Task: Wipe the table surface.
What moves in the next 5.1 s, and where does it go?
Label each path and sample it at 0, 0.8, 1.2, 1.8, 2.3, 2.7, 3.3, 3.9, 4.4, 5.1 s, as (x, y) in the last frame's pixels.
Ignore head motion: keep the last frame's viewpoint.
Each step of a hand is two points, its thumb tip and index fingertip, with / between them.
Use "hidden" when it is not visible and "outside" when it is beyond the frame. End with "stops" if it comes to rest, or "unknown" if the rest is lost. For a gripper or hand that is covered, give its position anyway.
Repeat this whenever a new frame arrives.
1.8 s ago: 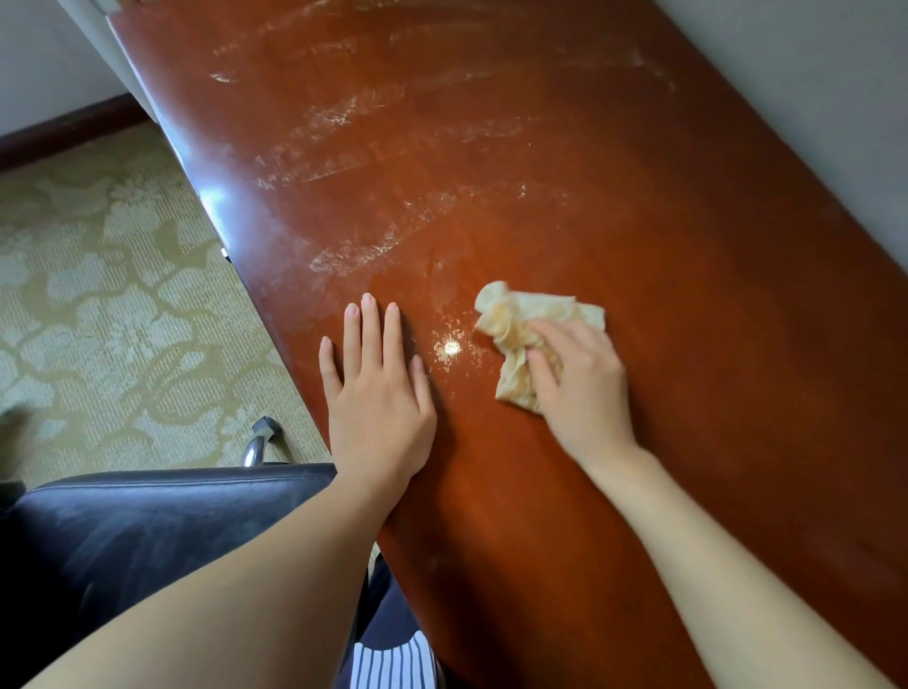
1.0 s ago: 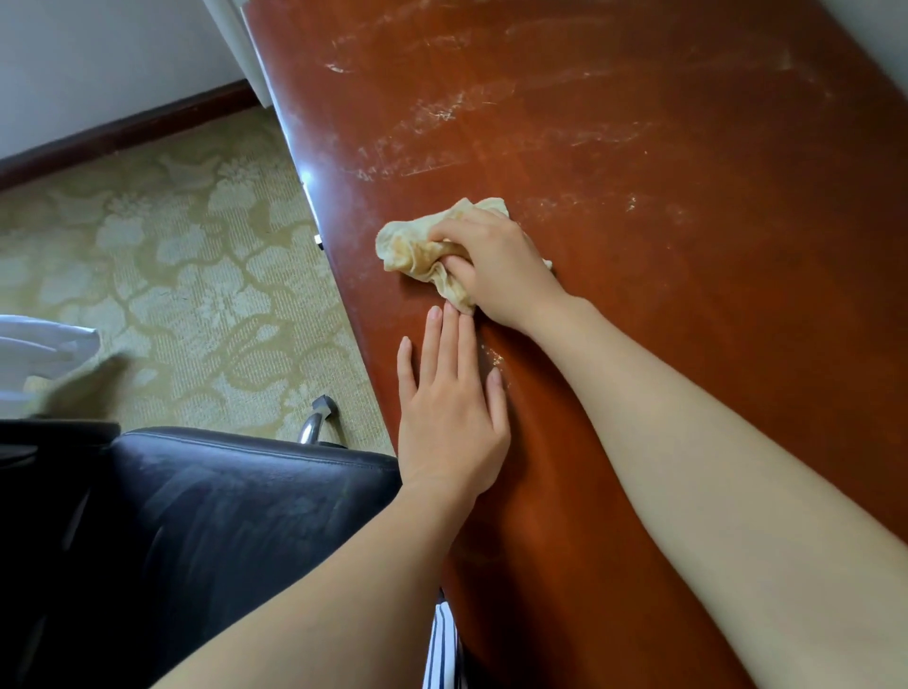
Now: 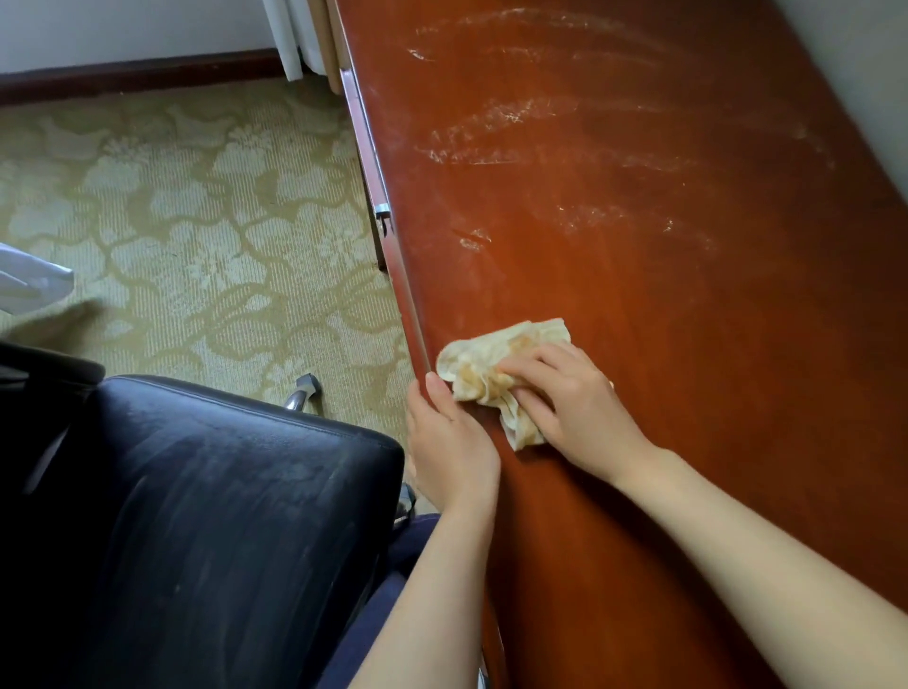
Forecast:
pale yellow cleaning cloth: (499, 371) (462, 336) (487, 360) (459, 230) (466, 358) (420, 275) (470, 302) (624, 361) (818, 288) (785, 387)
left hand: (426, 379)/(427, 376) (427, 380)/(439, 383) (427, 379)/(445, 387) (424, 377)/(449, 394) (430, 380)/(441, 378) (428, 375)/(440, 382) (422, 372)/(438, 390) (433, 373)/(405, 345) (645, 293)/(651, 256) (759, 315)/(759, 275)
right hand: (520, 384)/(502, 366) (477, 349)/(460, 327) (504, 369)/(485, 357) (472, 228)/(458, 219) (480, 373)/(463, 353) (430, 265)/(414, 253) (487, 308)/(477, 290) (636, 367)/(639, 341) (842, 291)/(846, 275) (815, 393)/(811, 382)

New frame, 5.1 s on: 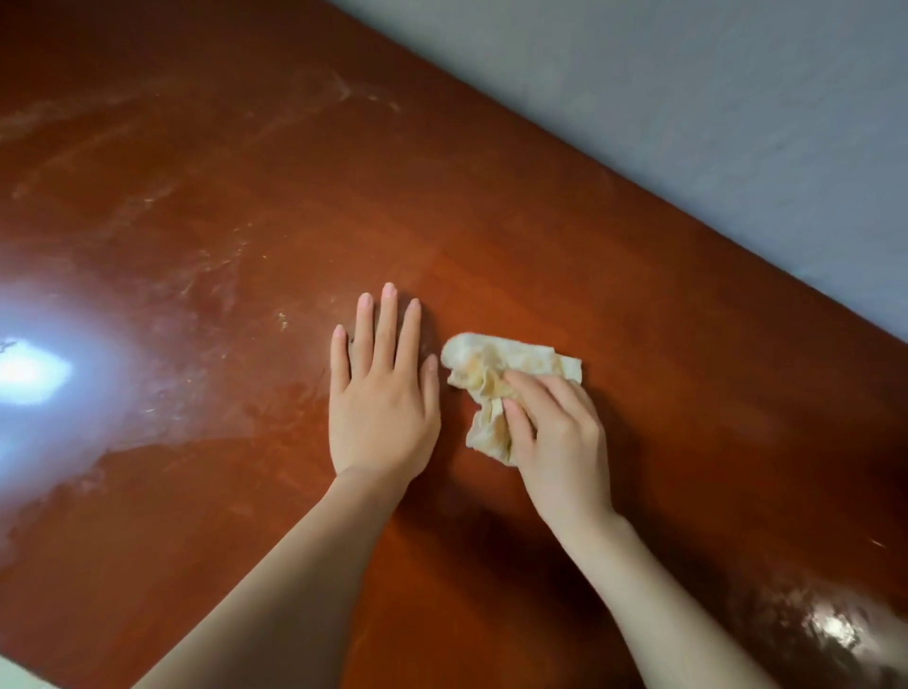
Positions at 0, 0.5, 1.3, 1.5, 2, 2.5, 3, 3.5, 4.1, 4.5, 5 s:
pale yellow cleaning cloth: (499, 386) (599, 173) (525, 309) (535, 212) (526, 166) (359, 341) (306, 395) (391, 210) (219, 417) (336, 241) (338, 262)
left hand: (427, 349)/(406, 294) (434, 349)/(412, 296) (432, 347)/(415, 295) (432, 346)/(415, 294) (435, 348)/(413, 291) (290, 445)/(260, 369) (207, 459)/(132, 407) (195, 460)/(121, 409) (192, 475)/(117, 411) (193, 480)/(123, 408) (191, 478)/(128, 404)
right hand: (521, 381)/(517, 359) (628, 169)/(619, 157) (535, 313)/(528, 294) (552, 208)/(546, 195) (538, 168)/(536, 156) (362, 348)/(352, 328) (327, 390)/(313, 370) (405, 205)/(404, 191) (221, 432)/(212, 413) (347, 242)/(343, 222) (343, 274)/(340, 257)

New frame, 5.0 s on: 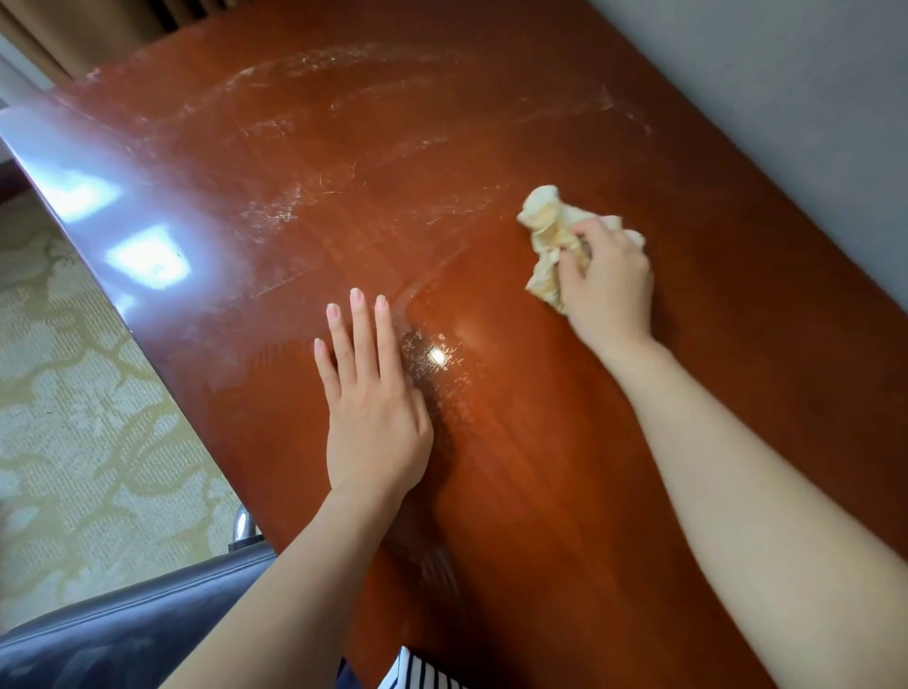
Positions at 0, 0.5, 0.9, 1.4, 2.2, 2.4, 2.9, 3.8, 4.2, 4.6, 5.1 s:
pale yellow cleaning cloth: (559, 244) (471, 415) (617, 267) (736, 180) (658, 171) (699, 141) (584, 127) (679, 129) (567, 186) (423, 267) (294, 411)
left hand: (393, 378)/(370, 297) (397, 376)/(375, 299) (534, 303)/(524, 235) (591, 289)/(579, 231) (593, 288)/(581, 233) (592, 290)/(580, 236) (587, 289)/(577, 236) (597, 286)/(583, 233) (580, 306)/(571, 274) (394, 388)/(388, 342) (217, 445)/(215, 430)
right hand: (562, 256)/(560, 241) (483, 444)/(468, 414) (618, 277)/(618, 251) (757, 179)/(763, 169) (672, 173)/(673, 160) (718, 135)/(720, 127) (593, 129)/(587, 113) (689, 131)/(691, 121) (574, 190)/(570, 170) (423, 275)/(415, 253) (314, 427)/(291, 407)

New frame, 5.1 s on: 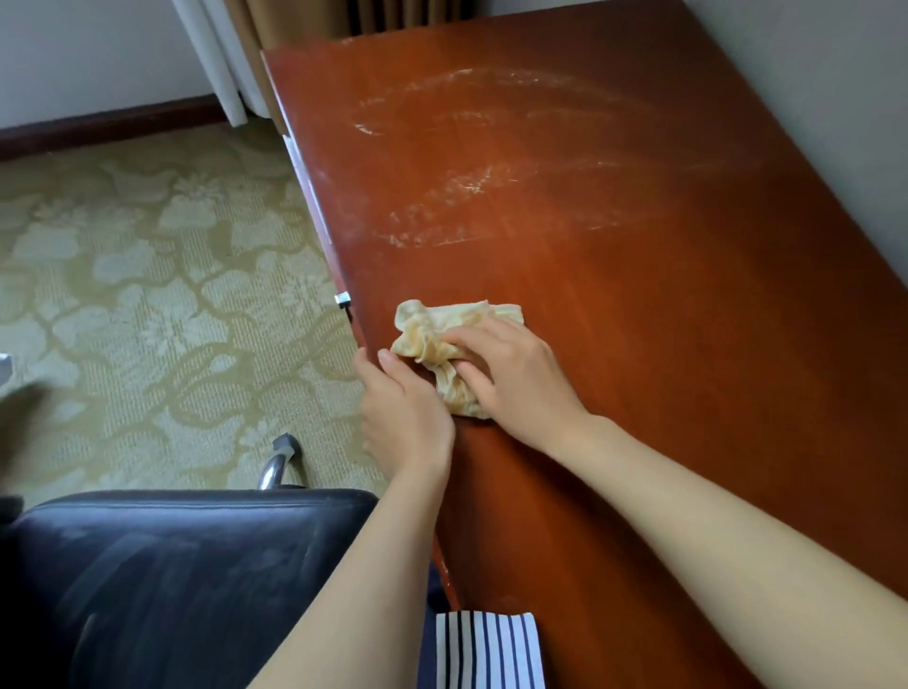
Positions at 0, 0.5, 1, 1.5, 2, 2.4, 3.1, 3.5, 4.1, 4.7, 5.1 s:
pale yellow cleaning cloth: (445, 348) (342, 265) (456, 333) (387, 261) (365, 241) (496, 322) (372, 201) (454, 255) (516, 301) (473, 183) (507, 355)
left hand: (378, 356)/(361, 349) (375, 355)/(369, 357) (378, 352)/(371, 354) (382, 351)/(369, 349) (378, 348)/(362, 350) (378, 351)/(368, 357) (380, 348)/(361, 350) (379, 348)/(365, 354) (378, 352)/(368, 361) (374, 352)/(366, 366) (373, 351)/(373, 368)
right hand: (459, 367)/(443, 344) (351, 273)/(340, 265) (475, 355)/(458, 324) (408, 266)/(384, 264) (392, 251)/(363, 244) (524, 339)/(496, 322) (393, 202)/(363, 187) (478, 270)/(458, 254) (534, 306)/(515, 288) (498, 188)/(471, 174) (528, 376)/(509, 352)

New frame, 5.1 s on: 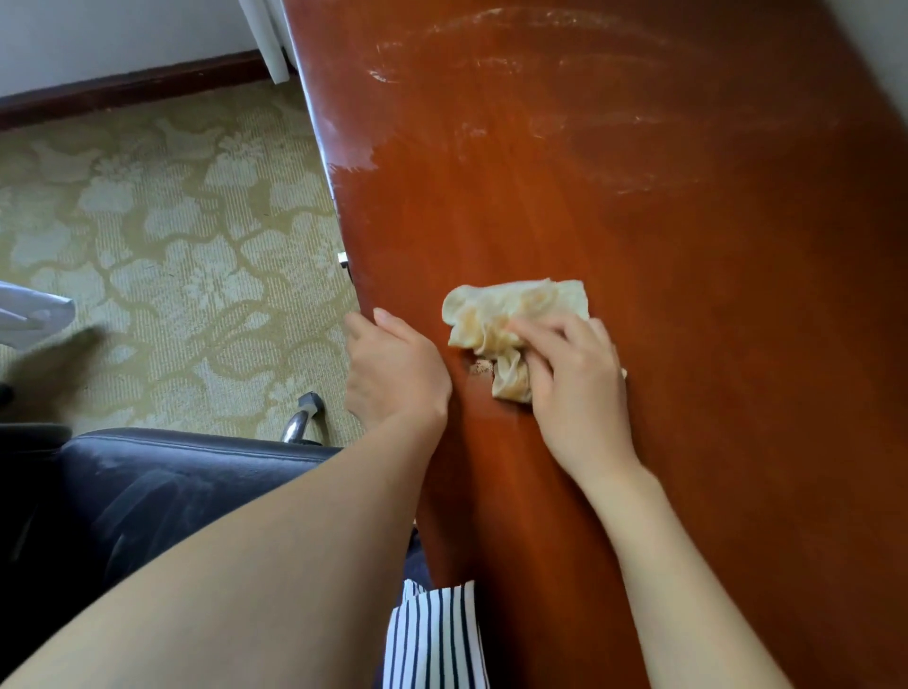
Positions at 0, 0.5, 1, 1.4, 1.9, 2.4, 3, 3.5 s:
pale yellow cleaning cloth: (511, 328) (589, 275) (648, 162) (529, 331) (670, 287) (756, 175) (519, 388) (596, 566)
left hand: (370, 313)/(373, 331) (369, 319)/(365, 332) (369, 315)/(365, 334) (369, 313)/(363, 329) (369, 315)/(361, 331) (369, 316)/(359, 333) (369, 311)/(366, 324) (528, 499)/(542, 454)
right hand: (531, 353)/(512, 326) (613, 297)/(595, 272) (669, 175)/(656, 147) (554, 362)/(529, 330) (690, 310)/(682, 279) (773, 193)/(764, 163) (532, 421)/(513, 388) (669, 538)/(648, 520)

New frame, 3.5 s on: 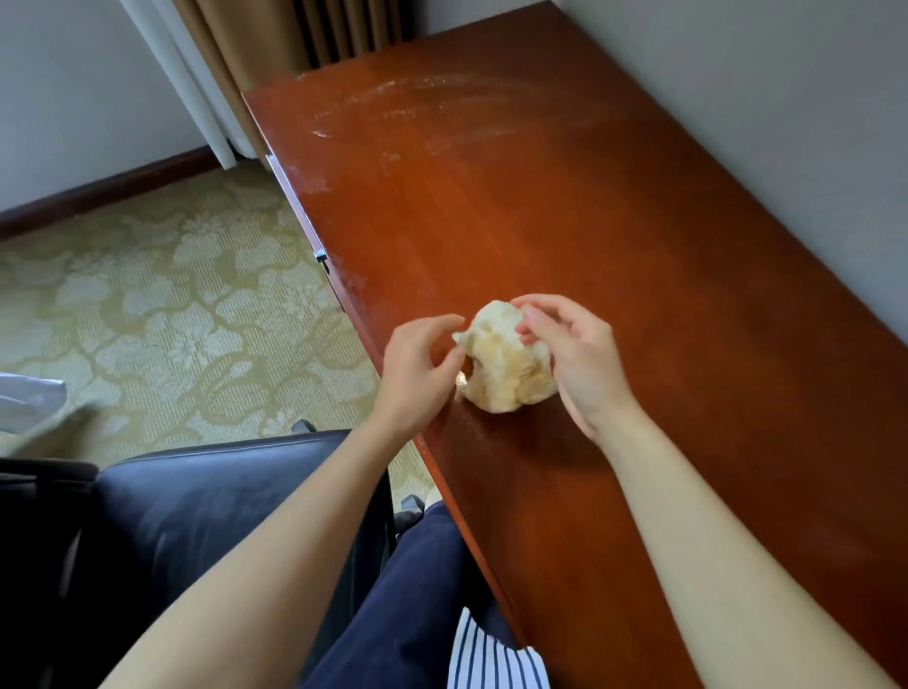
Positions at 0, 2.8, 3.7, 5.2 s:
pale yellow cleaning cloth: (504, 358) (546, 107) (391, 106) (314, 163)
left hand: (462, 341)/(466, 318) (534, 63)/(542, 92) (374, 45)/(397, 44) (239, 82)/(284, 115)
right hand: (524, 310)/(511, 303) (608, 74)/(570, 62) (411, 85)/(427, 87) (296, 178)/(305, 179)

